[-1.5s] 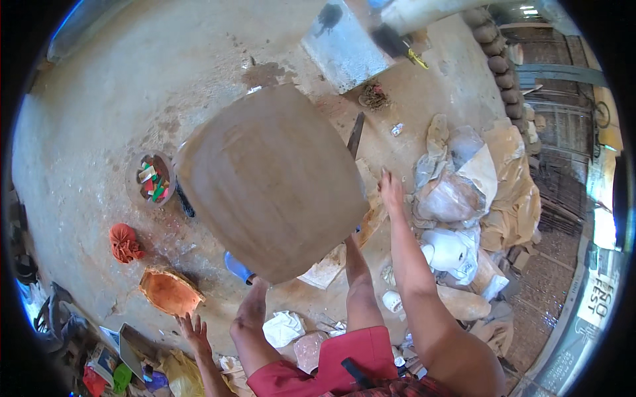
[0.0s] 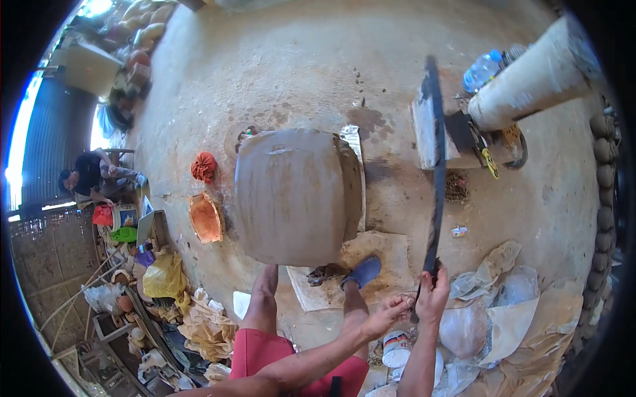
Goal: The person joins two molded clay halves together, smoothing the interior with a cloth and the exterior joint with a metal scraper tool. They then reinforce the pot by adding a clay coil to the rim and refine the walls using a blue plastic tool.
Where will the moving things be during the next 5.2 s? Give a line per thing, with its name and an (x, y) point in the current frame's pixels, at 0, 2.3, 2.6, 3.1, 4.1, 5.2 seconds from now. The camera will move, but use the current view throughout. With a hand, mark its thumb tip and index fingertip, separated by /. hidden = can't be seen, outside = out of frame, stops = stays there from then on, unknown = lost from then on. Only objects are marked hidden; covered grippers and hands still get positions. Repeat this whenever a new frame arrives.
black bow-shaped wire clay cutter: (438, 174) (301, 162) (301, 171) (300, 172) (295, 176) (312, 177)
left hand: (409, 299)/(417, 294) (222, 158)/(221, 150) (226, 155)/(228, 144) (229, 154)/(235, 142) (225, 162)/(231, 151) (235, 162)/(239, 154)
right hand: (421, 273)/(427, 267) (307, 169)/(307, 165) (375, 142)/(384, 110) (363, 144)/(360, 129) (353, 146)/(348, 136) (375, 162)/(371, 150)

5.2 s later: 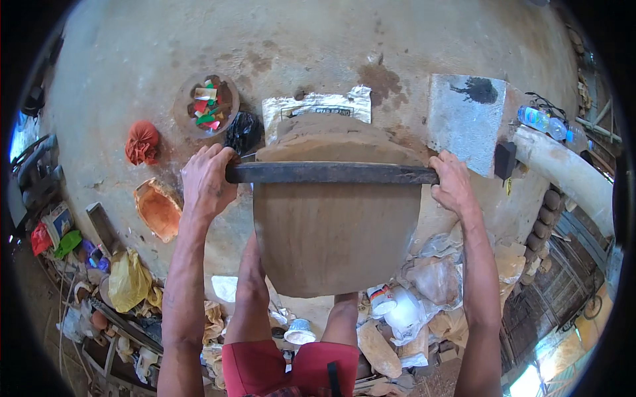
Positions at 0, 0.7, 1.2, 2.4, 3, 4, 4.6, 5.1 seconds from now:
black bow-shaped wire clay cutter: (333, 173) (339, 272) (339, 301) (379, 308) (451, 247) (424, 215) stops
brown clay slab: hidden hidden (333, 219) (333, 219) (333, 219) (337, 211) (359, 244) (354, 235)
left hand: (227, 176)/(232, 162) (246, 252)/(247, 246) (259, 292)/(259, 288) (295, 314)/(296, 306) (361, 322)/(366, 310) (310, 302)/(322, 283) (316, 302)/(342, 283) (360, 305)/(375, 263)
right hand: (437, 187)/(433, 169) (416, 253)/(415, 241) (395, 291)/(394, 281) (411, 300)/(413, 294) (409, 262)/(406, 262) (345, 282)/(342, 284) (366, 319)/(349, 294) (338, 291)/(328, 266)

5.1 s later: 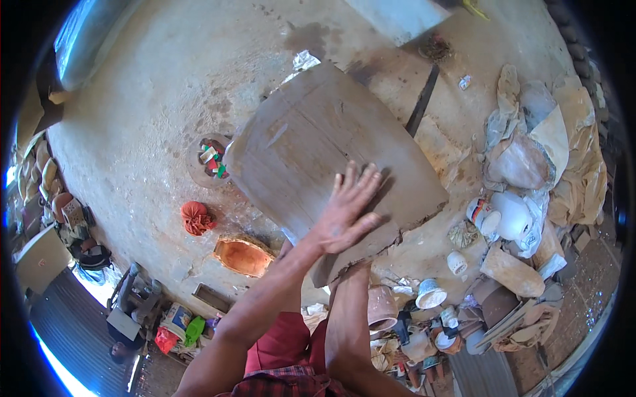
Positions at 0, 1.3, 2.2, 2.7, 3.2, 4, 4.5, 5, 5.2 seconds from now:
brown clay slab: (333, 164) (269, 323) (240, 268) (256, 242) (249, 249) (250, 244) (252, 237) stops
left hand: (380, 225)/(377, 175) (279, 354)/(267, 309) (254, 279)/(256, 265) (252, 261)/(258, 252) (242, 274)/(230, 266) (238, 271)/(226, 263) (221, 273)/(221, 262) (228, 261)/(215, 253) (222, 268)/(213, 258)
right hand: (392, 228)/(374, 210) (300, 315)/(291, 295) (229, 292)/(230, 273) (257, 230)/(261, 217) (250, 248)/(251, 242) (249, 250)/(249, 244) (242, 226)/(248, 213) (235, 238)/(225, 230) (236, 235)/(229, 221)

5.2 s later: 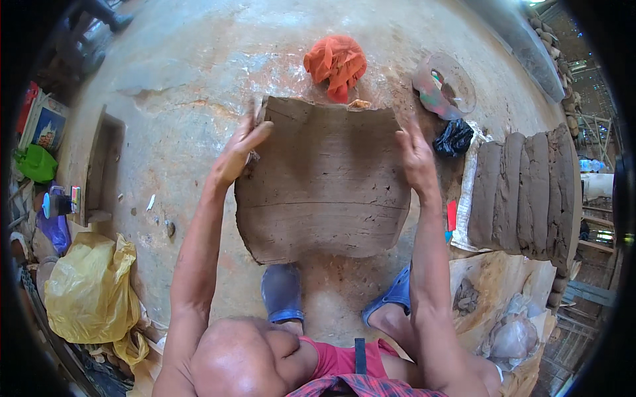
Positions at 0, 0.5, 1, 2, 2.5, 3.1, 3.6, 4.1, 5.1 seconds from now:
brown clay slab: (324, 179) (326, 179) (328, 176) (331, 173) (331, 167) (332, 162) (325, 172) (335, 175) (335, 177)
left hand: (262, 127)/(254, 106) (273, 217)/(249, 183) (269, 205)/(249, 175) (263, 195)/(249, 169) (263, 196)/(250, 172) (261, 193)/(254, 172) (260, 188)/(256, 171) (259, 169)/(249, 140) (368, 199)/(360, 165)
right hand: (403, 138)/(413, 119) (383, 225)/(402, 209) (400, 207)/(429, 192) (287, 154)/(315, 117) (286, 128)/(316, 98) (301, 111)/(330, 85) (292, 140)/(313, 108) (286, 190)/(301, 146) (368, 230)/(392, 214)

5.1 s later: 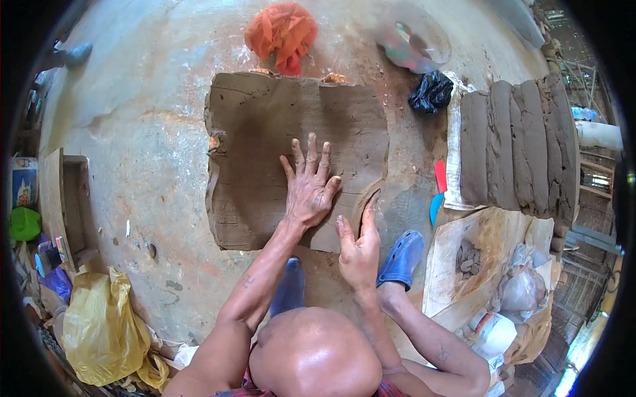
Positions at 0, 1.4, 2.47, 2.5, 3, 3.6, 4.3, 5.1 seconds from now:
brown clay slab: (296, 161) (292, 155) (284, 149) (286, 150) (282, 155) (297, 149) (308, 175) (318, 168)
orange pot mold half: (334, 78) (334, 78) (334, 78) (334, 78) (334, 78) (322, 60) (246, 113) (250, 119)
right hand: (343, 216)/(369, 190) (358, 180)/(384, 137) (358, 168)/(378, 123) (359, 169)/(378, 124) (357, 160)/(372, 113) (375, 153)/(384, 133) (301, 177)/(301, 171) (262, 146)/(268, 112)

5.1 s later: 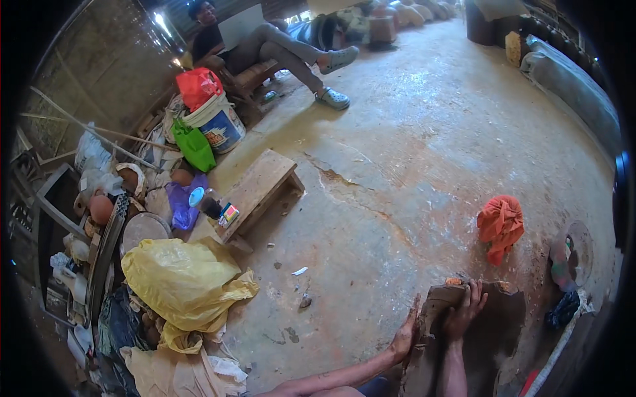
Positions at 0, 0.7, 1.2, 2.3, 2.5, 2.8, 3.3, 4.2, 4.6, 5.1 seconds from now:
brown clay slab: (472, 342) (462, 341) (452, 344) (458, 346) (457, 345) (456, 344) (454, 345) (454, 345) (455, 346) (454, 351)
left hand: (414, 311)/(415, 297) (404, 312)/(405, 305) (414, 308)/(427, 308) (466, 283)/(464, 274) (466, 281)/(465, 272) (473, 283)/(470, 271) (472, 293)/(469, 274) (475, 290)/(469, 275) (478, 285)/(473, 276) (464, 309)/(485, 284)
right hand: (454, 308)/(471, 287) (462, 297)/(479, 273) (483, 269)/(488, 247) (495, 299)/(511, 293) (496, 298)/(511, 291) (492, 299)/(511, 291) (488, 299)/(508, 293) (483, 295)/(505, 291) (482, 292)/(498, 279) (494, 306)/(495, 287)

